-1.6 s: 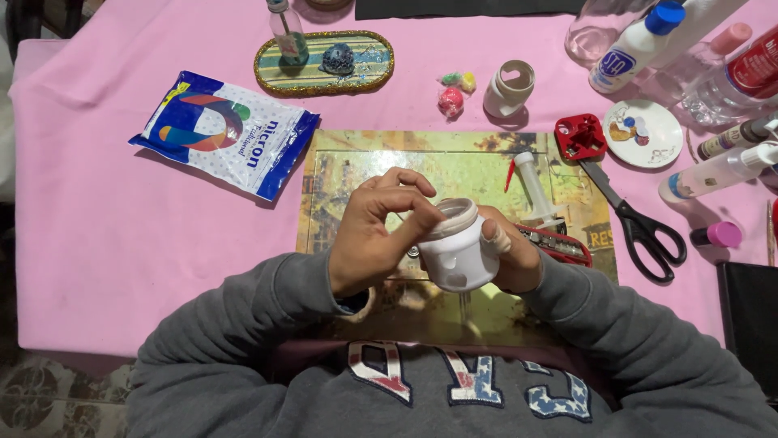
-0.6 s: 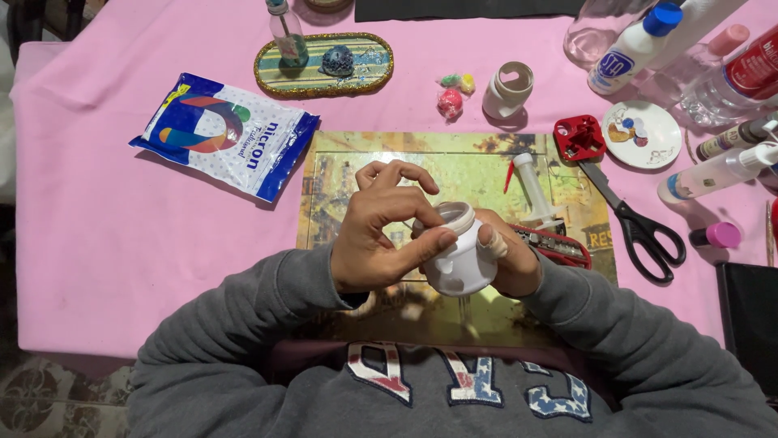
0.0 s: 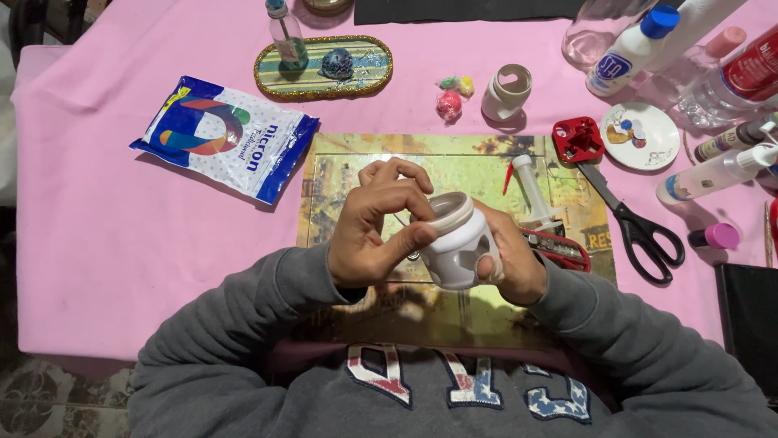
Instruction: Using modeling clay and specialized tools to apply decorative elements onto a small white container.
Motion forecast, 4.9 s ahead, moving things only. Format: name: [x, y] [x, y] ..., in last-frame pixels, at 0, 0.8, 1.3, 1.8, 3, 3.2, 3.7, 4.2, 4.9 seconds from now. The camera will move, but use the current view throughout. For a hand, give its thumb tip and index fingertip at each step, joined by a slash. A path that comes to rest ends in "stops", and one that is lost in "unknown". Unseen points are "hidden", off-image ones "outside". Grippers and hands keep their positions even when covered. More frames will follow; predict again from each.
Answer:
white clay-covered jar with cutouts: [457, 243] [456, 234] [455, 231] [458, 229] [449, 233] [449, 233] [449, 230] [442, 226] [443, 224]
left hand: [440, 232]/[430, 235] [438, 227]/[428, 233] [441, 226]/[430, 233] [445, 228]/[436, 232] [406, 279]/[429, 225] [432, 261]/[435, 214] [443, 221]/[439, 207] [424, 195]/[435, 179] [436, 204]/[436, 200]
right hand: [479, 274]/[433, 214] [455, 274]/[435, 201] [432, 279]/[449, 202] [422, 269]/[464, 192] [425, 268]/[460, 195] [418, 266]/[459, 193] [419, 256]/[461, 192] [413, 255]/[460, 189] [428, 230]/[453, 183]

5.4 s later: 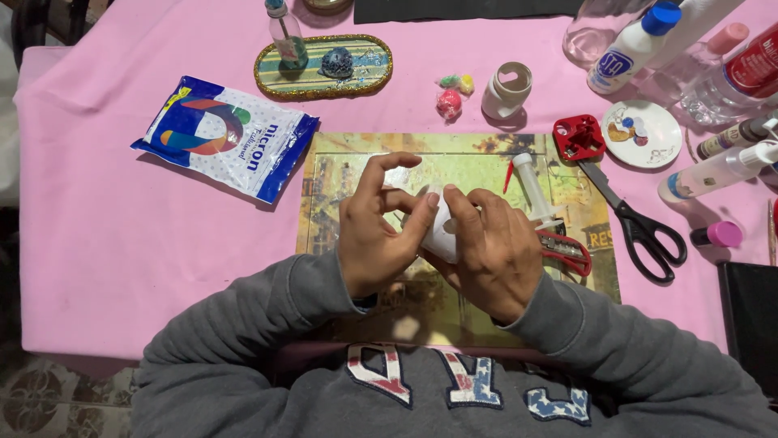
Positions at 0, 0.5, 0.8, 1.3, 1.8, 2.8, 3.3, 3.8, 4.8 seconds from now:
white clay-covered jar with cutouts: [440, 226] [451, 231] [455, 226] [444, 233] [453, 247] [470, 248] [468, 243] [466, 247] [461, 232]
left hand: [432, 199]/[420, 160] [445, 224]/[438, 173] [449, 225]/[445, 186] [437, 220]/[437, 188] [414, 263]/[464, 190] [442, 283]/[468, 209] [457, 247]/[462, 222] [459, 269]/[457, 235] [435, 285]/[426, 289]
right hand: [427, 229]/[451, 188] [423, 269]/[434, 193] [425, 244]/[453, 185] [422, 238]/[448, 193] [467, 251]/[433, 218] [527, 215]/[445, 219] [524, 216]/[438, 212] [523, 220]/[435, 236] [527, 192]/[422, 214]

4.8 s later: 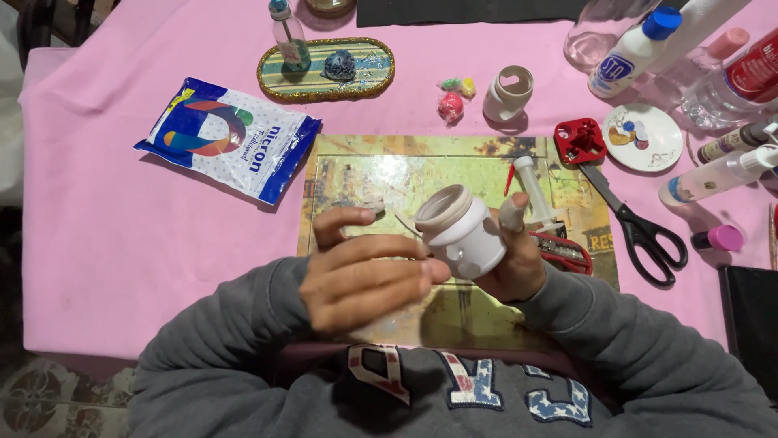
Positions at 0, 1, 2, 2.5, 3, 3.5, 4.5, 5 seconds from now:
white clay-covered jar with cutouts: [462, 232] [474, 228] [472, 221] [476, 187] [446, 154] [447, 105] [434, 89] [429, 91]
left hand: [436, 286]/[426, 290] [438, 250]/[451, 135] [447, 231]/[458, 141] [400, 143]/[407, 136] [483, 174]/[469, 145] [463, 120]/[464, 88] [438, 109]/[437, 68] [419, 113]/[429, 62]
right hand: [528, 193]/[423, 215] [498, 180]/[430, 247] [493, 186]/[439, 226] [522, 169]/[437, 185] [537, 166]/[470, 132] [536, 183]/[498, 194] [464, 235]/[451, 251] [462, 237]/[450, 254]

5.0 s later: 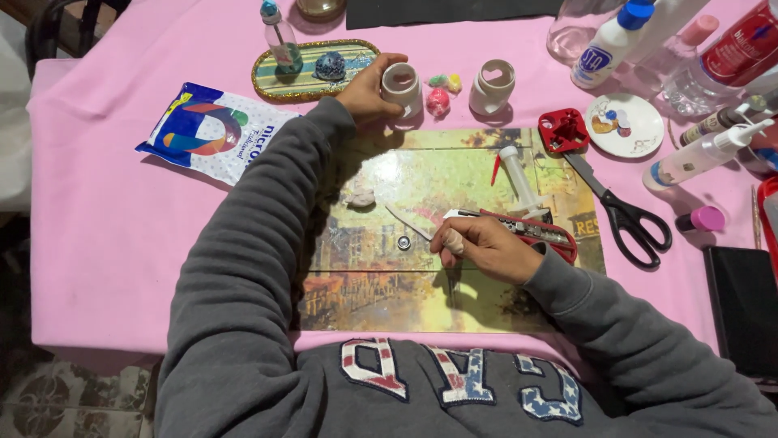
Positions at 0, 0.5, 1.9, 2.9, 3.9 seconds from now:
white clay-covered jar with cutouts: [402, 90] [403, 88] [377, 105] stops
translucent clay extruder barrel: [517, 178] [517, 178] [513, 177] [410, 235] [419, 250]
left hand: [399, 113]/[406, 61] [414, 102]/[410, 50] [411, 216]/[411, 208] [451, 225]/[442, 200] [413, 223]/[388, 220]
right hand: [443, 236]/[432, 254] [443, 238]/[431, 255] [507, 191]/[532, 163] [466, 222]/[450, 205] [458, 209]/[443, 243]

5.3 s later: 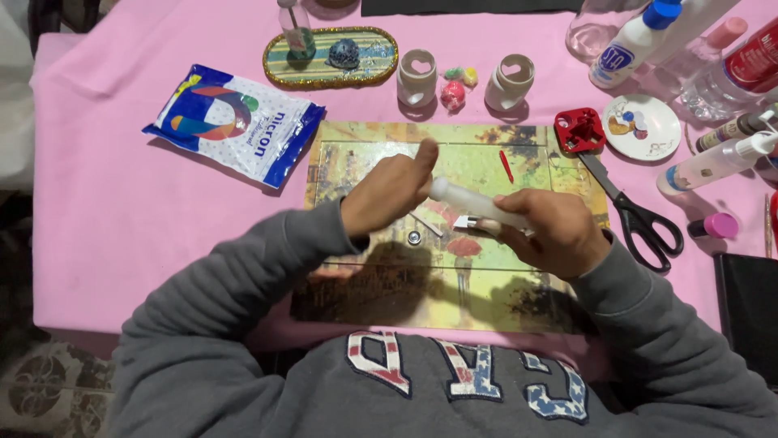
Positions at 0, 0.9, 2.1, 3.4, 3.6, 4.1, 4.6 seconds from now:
translucent clay extruder barrel: [472, 203] [467, 200] [380, 115] [447, 184] stops
translucent extruder plunger: hidden [515, 217] [525, 179] [461, 197] [457, 200] [455, 203] [438, 210]
left hand: [438, 152]/[419, 187] [454, 197]/[458, 170] [368, 117]/[365, 106] [436, 180]/[437, 162] [432, 168]/[434, 162] [430, 176]/[436, 171] [417, 181]/[416, 182]
right hand: [489, 216]/[496, 205] [490, 215]/[487, 196] [547, 186]/[559, 192] [480, 212]/[487, 216] [471, 219]/[480, 223] [470, 229]/[474, 227] [465, 226]/[469, 225]

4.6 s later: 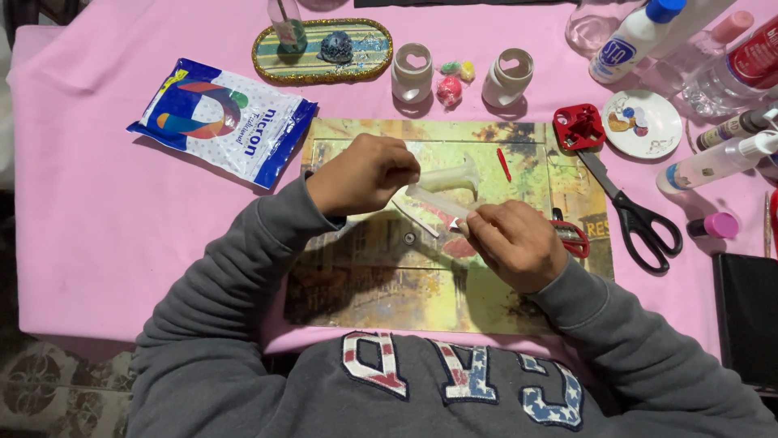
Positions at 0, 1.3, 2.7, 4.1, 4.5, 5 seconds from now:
translucent clay extruder barrel: [447, 178] [447, 178] [447, 178] [468, 208] stops
translucent extruder plunger: [440, 203] [521, 128] [491, 168] [513, 155] stops
left hand: [418, 174]/[418, 175] [372, 199]/[381, 188] [406, 186]/[403, 164] [453, 205]/[459, 181] [454, 177]/[429, 203] [449, 173]/[438, 203]
right hand: [468, 219]/[471, 219] [536, 151]/[544, 155] [513, 172]/[521, 170] [469, 216]/[471, 216] [467, 223]/[477, 213] [469, 217]/[475, 213]

